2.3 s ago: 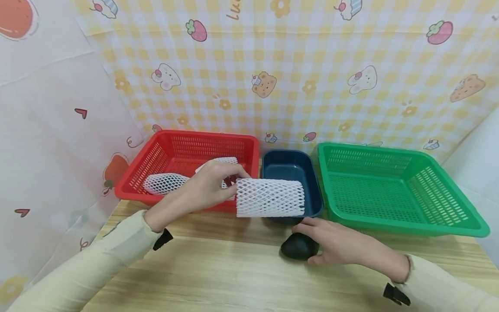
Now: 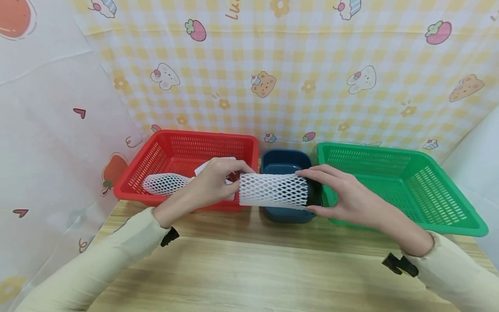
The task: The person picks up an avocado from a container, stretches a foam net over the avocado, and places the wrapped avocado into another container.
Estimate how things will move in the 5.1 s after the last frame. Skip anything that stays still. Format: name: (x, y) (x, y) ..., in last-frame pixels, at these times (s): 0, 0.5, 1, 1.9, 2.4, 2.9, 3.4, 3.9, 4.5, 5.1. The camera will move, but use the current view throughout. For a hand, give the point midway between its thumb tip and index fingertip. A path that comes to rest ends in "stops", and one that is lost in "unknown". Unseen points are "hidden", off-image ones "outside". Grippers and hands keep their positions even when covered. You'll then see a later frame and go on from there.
dark green avocado: (303, 191) (304, 193) (300, 194) (298, 189) (295, 190) (289, 192) (287, 191) (284, 191) stops
left hand: (248, 182) (259, 181) (295, 199) (291, 192) (296, 195) (297, 197) (297, 196) (298, 196) (299, 197) (302, 195)

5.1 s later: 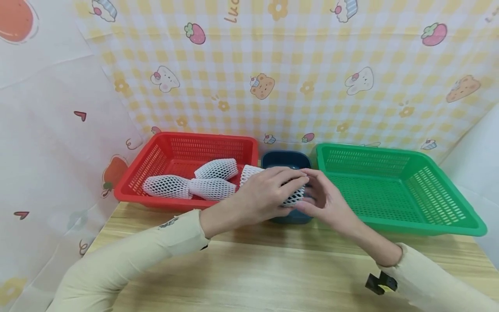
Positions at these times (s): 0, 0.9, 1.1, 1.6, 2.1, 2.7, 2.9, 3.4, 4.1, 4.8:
dark green avocado: (283, 189) (276, 190) (272, 191) (273, 189) (274, 190) (259, 185) (253, 182) (231, 171) (205, 154) (180, 151)
white foam net sleeve: (274, 185) (275, 190) (272, 191) (272, 189) (275, 190) (260, 185) (255, 182) (233, 171) (206, 154) (182, 151)
left hand: (301, 195) (286, 195) (282, 195) (283, 193) (287, 194) (271, 189) (265, 186) (243, 173) (214, 156) (188, 153)
right hand: (295, 188) (297, 187) (303, 187) (300, 193) (299, 191) (318, 196) (326, 200) (329, 218) stops

